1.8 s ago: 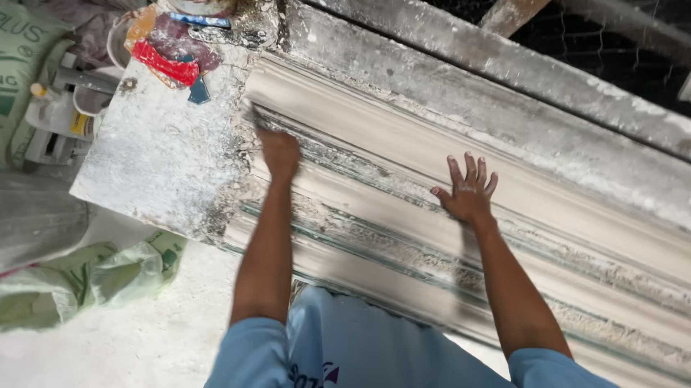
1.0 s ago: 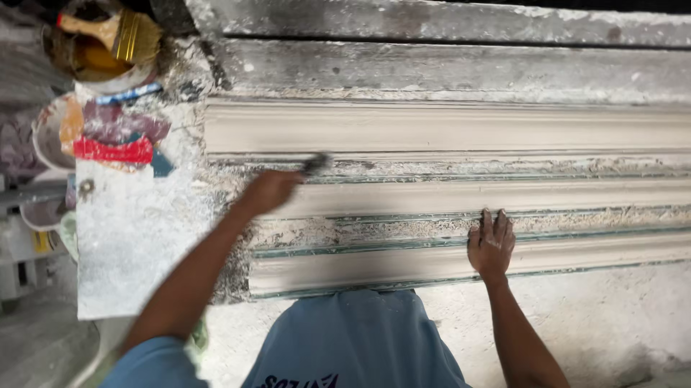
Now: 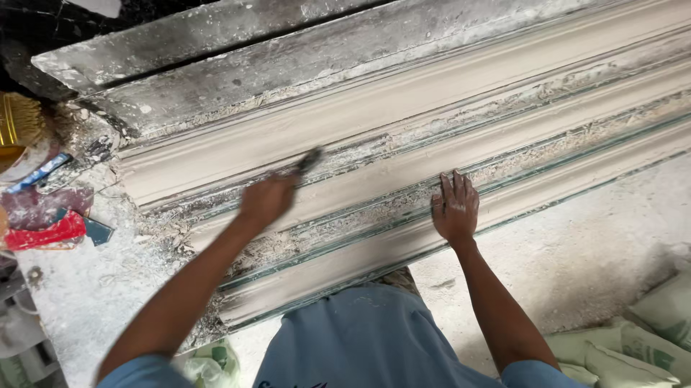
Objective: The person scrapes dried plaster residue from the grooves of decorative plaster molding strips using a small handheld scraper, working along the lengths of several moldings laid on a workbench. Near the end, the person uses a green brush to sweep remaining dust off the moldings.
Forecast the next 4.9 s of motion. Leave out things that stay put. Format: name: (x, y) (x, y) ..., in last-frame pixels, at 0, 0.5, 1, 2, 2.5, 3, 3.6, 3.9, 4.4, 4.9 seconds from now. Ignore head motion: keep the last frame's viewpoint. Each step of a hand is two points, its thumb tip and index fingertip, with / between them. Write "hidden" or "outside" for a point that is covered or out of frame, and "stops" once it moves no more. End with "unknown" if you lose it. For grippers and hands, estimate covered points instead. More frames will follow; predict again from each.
small metal scraper with dark purple handle: (301, 167) (435, 118) (353, 142) (491, 109) (484, 99) (472, 104) (491, 96) (587, 70) (546, 87) (576, 76)
left hand: (292, 186)/(298, 183) (428, 134)/(429, 134) (356, 167)/(356, 149) (488, 123)/(482, 123) (480, 126)/(479, 116) (471, 124)/(472, 109) (485, 116)/(487, 102) (575, 89)/(573, 80) (548, 111)/(543, 90) (567, 96)/(571, 82)
right hand: (437, 196)/(443, 174) (418, 200)/(423, 180) (515, 151)/(527, 132) (511, 168)/(522, 143) (576, 144)/(582, 128) (602, 127)/(607, 113) (604, 125)/(609, 112) (600, 131)/(602, 115) (663, 102)/(677, 87) (667, 102)/(684, 85)

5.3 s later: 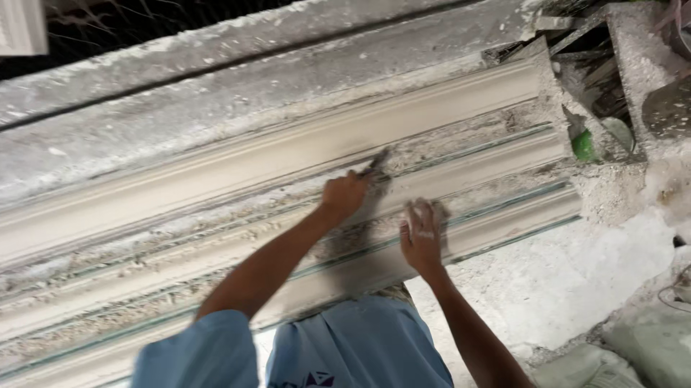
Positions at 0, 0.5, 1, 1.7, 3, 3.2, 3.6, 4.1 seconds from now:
small metal scraper with dark purple handle: (371, 167) (387, 162) (360, 165) (363, 150) (495, 141) (395, 174) (269, 262) (184, 376)
left hand: (362, 187)/(369, 176) (376, 180)/(381, 171) (350, 181)/(356, 174) (354, 160)/(355, 158) (488, 157)/(502, 136) (392, 194)/(394, 167) (288, 276)/(265, 269) (194, 386)/(196, 374)
right hand: (403, 224)/(407, 207) (488, 174)/(494, 156) (500, 179)/(504, 162) (496, 183)/(502, 161) (484, 190)/(497, 167) (497, 173)/(505, 155) (473, 148)/(478, 133) (246, 239)/(251, 238)

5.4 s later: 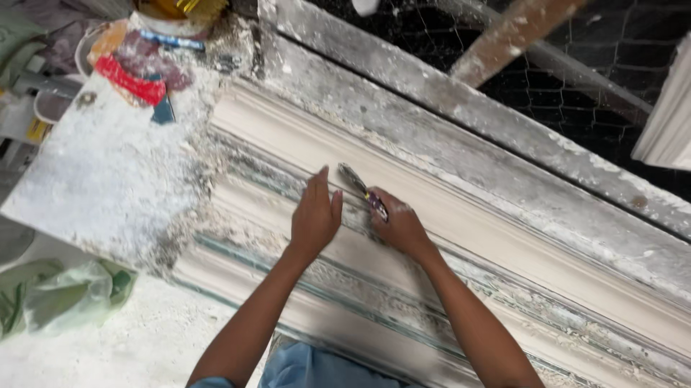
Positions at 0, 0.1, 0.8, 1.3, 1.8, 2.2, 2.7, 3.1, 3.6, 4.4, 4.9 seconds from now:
small metal scraper with dark purple handle: (364, 191) (357, 171) (301, 143) (272, 126) (282, 114) (291, 114) (311, 119) (288, 114) (377, 165) (404, 184) (371, 180)
left hand: (339, 193)/(326, 169) (333, 173)/(329, 146) (285, 149)/(278, 138) (258, 130)/(253, 123) (282, 136)/(264, 113) (280, 131)/(261, 106) (285, 135)/(276, 118) (275, 125)/(276, 109) (371, 164)/(360, 165) (391, 181)/(391, 180) (354, 179)/(364, 170)
right hand: (373, 213)/(372, 191) (359, 187)/(363, 166) (303, 152)/(302, 134) (277, 134)/(275, 122) (288, 123)/(292, 118) (297, 122)/(301, 126) (317, 121)/(323, 128) (386, 213)/(388, 197) (462, 283)/(478, 271) (455, 285)/(467, 270) (450, 289)/(463, 273)

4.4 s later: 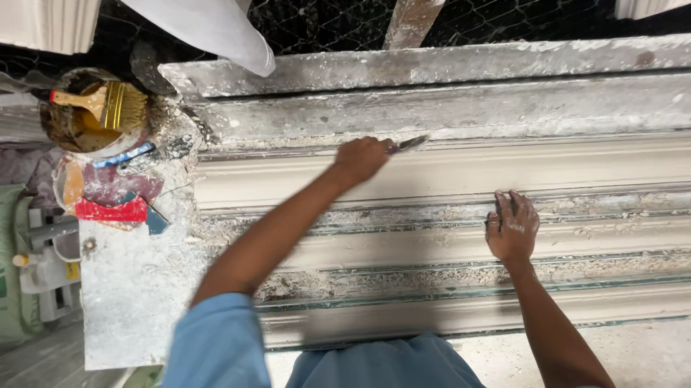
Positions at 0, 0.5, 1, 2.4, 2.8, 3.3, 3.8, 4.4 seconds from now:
small metal scraper with dark purple handle: (398, 148) (366, 162) (346, 160) (372, 137) (465, 140) (420, 156) (382, 156) (525, 141)
left hand: (385, 153)/(385, 150) (350, 172)/(355, 157) (341, 165)/(356, 155) (368, 142)/(366, 130) (460, 149)/(458, 141) (413, 168)/(422, 159) (360, 159)/(392, 147) (517, 144)/(514, 145)
right hand: (493, 213)/(498, 193) (490, 220)/(495, 200) (484, 220)/(492, 200) (569, 206)/(581, 190) (553, 205)/(561, 187) (560, 211)/(571, 194) (558, 212)/(568, 193) (552, 210)/(561, 191)

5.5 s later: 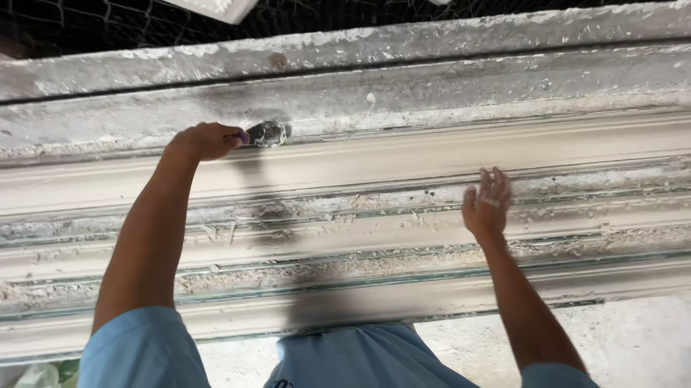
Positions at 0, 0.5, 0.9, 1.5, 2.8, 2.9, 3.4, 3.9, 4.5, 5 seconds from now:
small metal scraper with dark purple handle: (252, 136) (388, 128) (296, 149) (255, 139) (472, 127) (448, 128) (379, 132) (426, 137) (567, 133) (408, 129)
left hand: (248, 141)/(253, 137) (377, 133)/(380, 126) (284, 155)/(308, 147) (256, 148)/(268, 136) (457, 128)/(460, 119) (431, 132)/(441, 117) (379, 138)/(370, 129) (404, 143)/(427, 133) (550, 138)/(545, 139) (409, 136)/(408, 122)
right hand: (466, 184)/(484, 167) (464, 189)/(477, 170) (455, 195)/(475, 177) (454, 193)/(470, 173) (550, 191)/(558, 170) (553, 191)/(560, 169) (546, 196)/(554, 176) (542, 199)/(550, 177) (534, 202)/(541, 181) (517, 199)/(530, 176)

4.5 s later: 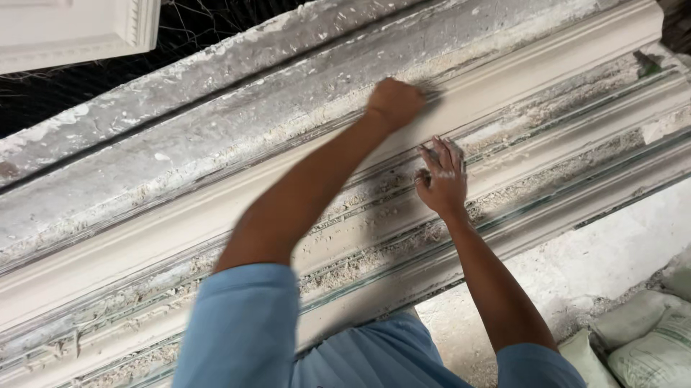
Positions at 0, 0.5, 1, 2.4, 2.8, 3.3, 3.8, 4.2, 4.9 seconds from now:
small metal scraper with dark purple handle: (424, 96) (258, 148) (337, 108) (351, 104) (369, 94) (416, 76) (423, 80) (448, 76) (448, 82)
left hand: (410, 106)/(408, 107) (258, 158)/(259, 139) (341, 109)/(338, 92) (357, 106)/(347, 102) (366, 103)/(359, 99) (410, 83)/(402, 78) (415, 87)/(408, 82) (428, 87)/(436, 72) (428, 93)/(447, 80)
right hand: (422, 171)/(421, 148) (406, 173)/(411, 146) (435, 155)/(437, 134) (514, 124)/(527, 97) (509, 123)/(521, 95) (510, 124)/(519, 98) (512, 125)/(521, 100) (514, 127)/(523, 102) (504, 132)/(515, 109)

